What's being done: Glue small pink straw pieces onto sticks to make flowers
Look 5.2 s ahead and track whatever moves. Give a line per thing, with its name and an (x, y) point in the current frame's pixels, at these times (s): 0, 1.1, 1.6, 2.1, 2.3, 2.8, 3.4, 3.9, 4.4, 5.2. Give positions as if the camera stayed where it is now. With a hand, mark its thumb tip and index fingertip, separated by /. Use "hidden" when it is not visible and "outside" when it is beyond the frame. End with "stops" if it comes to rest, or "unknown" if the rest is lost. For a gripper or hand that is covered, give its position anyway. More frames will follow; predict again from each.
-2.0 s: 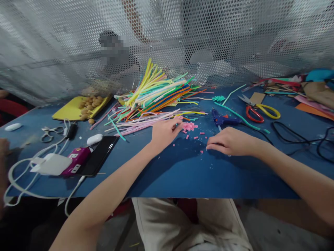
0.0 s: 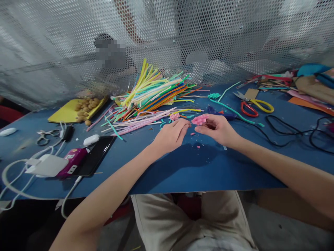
pink flower on a thin stick: (199, 121) (221, 102) (257, 76) (292, 49) (251, 35) (182, 67) (201, 77) (221, 96) (226, 94) (216, 74)
left hand: (187, 128)/(190, 126) (186, 128)/(192, 126) (180, 122)/(183, 124) (188, 131)/(192, 132) (197, 137)/(196, 131) (191, 126)/(192, 124) (189, 129)/(189, 131) (195, 136)/(192, 140) (196, 134)/(193, 137) (191, 127)/(191, 126)
right hand: (195, 130)/(194, 124) (213, 108)/(213, 111) (237, 87)/(235, 90) (205, 118)/(203, 118) (200, 123)/(199, 125) (192, 136)/(190, 139) (210, 110)/(207, 114) (213, 106)/(210, 110) (197, 129)/(196, 131) (202, 124)/(200, 127)

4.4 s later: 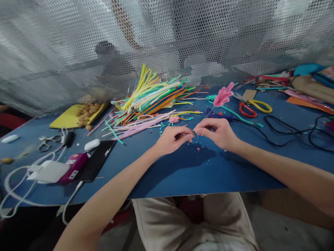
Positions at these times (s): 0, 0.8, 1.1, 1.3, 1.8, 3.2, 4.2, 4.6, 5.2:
pink flower on a thin stick: (222, 97) (212, 78) (187, 81) (166, 90) (197, 72) (230, 122) (230, 113) (189, 69) (213, 99)
left hand: (195, 137)/(193, 140) (189, 129)/(190, 128) (192, 134)/(194, 127) (191, 132)/(192, 134) (184, 124)/(183, 122) (184, 131)/(186, 130) (182, 130)/(182, 130) (180, 124)/(180, 124) (186, 131)/(186, 129)
right hand: (196, 132)/(195, 133) (200, 127)/(198, 130) (193, 136)/(192, 137) (191, 140)/(192, 142) (214, 109)/(190, 126) (212, 126)/(187, 132) (212, 139)/(184, 130) (215, 136)/(185, 127) (222, 142)/(188, 132)

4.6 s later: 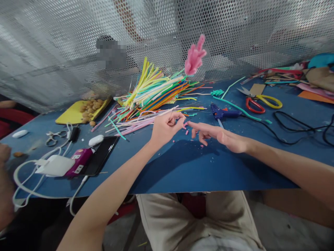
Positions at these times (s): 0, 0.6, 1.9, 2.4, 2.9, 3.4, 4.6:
pink flower on a thin stick: (194, 59) (219, 93) (199, 67) (199, 74) (235, 107) (216, 108) (191, 119)
left hand: (184, 120)/(184, 120) (190, 127)/(190, 125) (185, 121)/(185, 121) (189, 127)/(190, 122) (194, 133)/(188, 135) (181, 120)/(179, 126) (186, 123)/(186, 123)
right hand: (221, 132)/(189, 123) (229, 140)/(192, 128) (239, 110)/(192, 126) (232, 114)/(190, 127) (207, 138)/(197, 137) (218, 116)/(215, 92) (233, 120)/(227, 111)

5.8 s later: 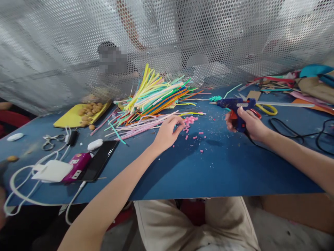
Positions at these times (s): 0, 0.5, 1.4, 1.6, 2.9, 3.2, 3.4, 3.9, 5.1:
pink flower on a thin stick: (189, 121) (196, 144) (200, 149) (200, 149) (201, 152) (202, 155) (203, 156) (206, 170) (208, 182)
dark blue hot glue gun: (237, 105) (235, 126) (235, 133) (235, 133) (234, 135) (229, 124) (224, 120) (227, 122) (227, 122)
small pink straw piece: hidden hidden (198, 134) (198, 134) (199, 136) (200, 138) (201, 138) (208, 148) (213, 157)
left hand: (185, 126)/(184, 125) (186, 132)/(187, 132) (191, 136)/(192, 135) (191, 136)/(192, 136) (192, 136)/(194, 137) (192, 138)/(195, 138) (193, 138)/(195, 139) (199, 148)/(202, 149) (204, 156)/(209, 155)
right hand: (238, 109)/(230, 120) (238, 134)/(228, 139) (231, 144)/(230, 146) (231, 144)/(231, 146) (229, 145)/(233, 146) (224, 133)/(228, 132) (230, 125)/(225, 119) (221, 138)/(218, 140) (216, 156)/(214, 159)

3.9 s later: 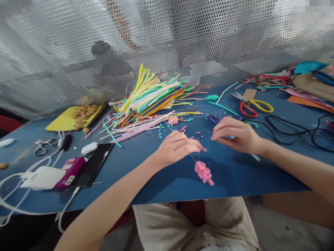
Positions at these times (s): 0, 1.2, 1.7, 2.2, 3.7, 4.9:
pink flower on a thin stick: (203, 172) (205, 184) (205, 183) (199, 144) (202, 135) (204, 136)
small pink straw piece: (204, 149) (209, 159) (209, 157) (218, 121) (211, 135) (212, 137)
left hand: (195, 149)/(198, 150) (201, 158)/(205, 157) (204, 157)/(206, 154) (192, 141)/(194, 138) (194, 137)/(195, 134) (195, 138)/(198, 134)
right hand: (218, 138)/(214, 140) (213, 157)/(211, 160) (213, 156)/(211, 158) (220, 121)/(222, 121) (217, 138)/(218, 136) (217, 143)/(219, 144)

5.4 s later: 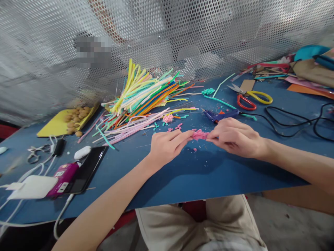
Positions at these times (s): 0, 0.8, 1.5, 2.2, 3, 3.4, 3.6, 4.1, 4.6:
pink flower on a thin stick: (199, 135) (198, 134) (198, 133) (195, 134) (195, 133) (194, 132) (187, 124) (184, 122) (178, 117)
small pink straw piece: (207, 136) (206, 135) (205, 130) (202, 132) (201, 132) (201, 130) (194, 122) (190, 119) (184, 113)
left hand: (189, 138)/(192, 133) (188, 138)/(190, 133) (190, 137)/(191, 131) (190, 139)/(189, 136) (189, 138)/(189, 135) (187, 135)/(188, 134) (181, 129)/(181, 127) (177, 126)/(178, 125) (171, 123)/(173, 121)
right hand: (214, 143)/(216, 146) (212, 138)/(211, 133) (210, 132)/(210, 133) (206, 134)/(207, 135) (207, 133)/(204, 134) (207, 132)/(205, 133) (207, 131)/(205, 133) (206, 132)/(206, 133) (205, 136)/(209, 136)

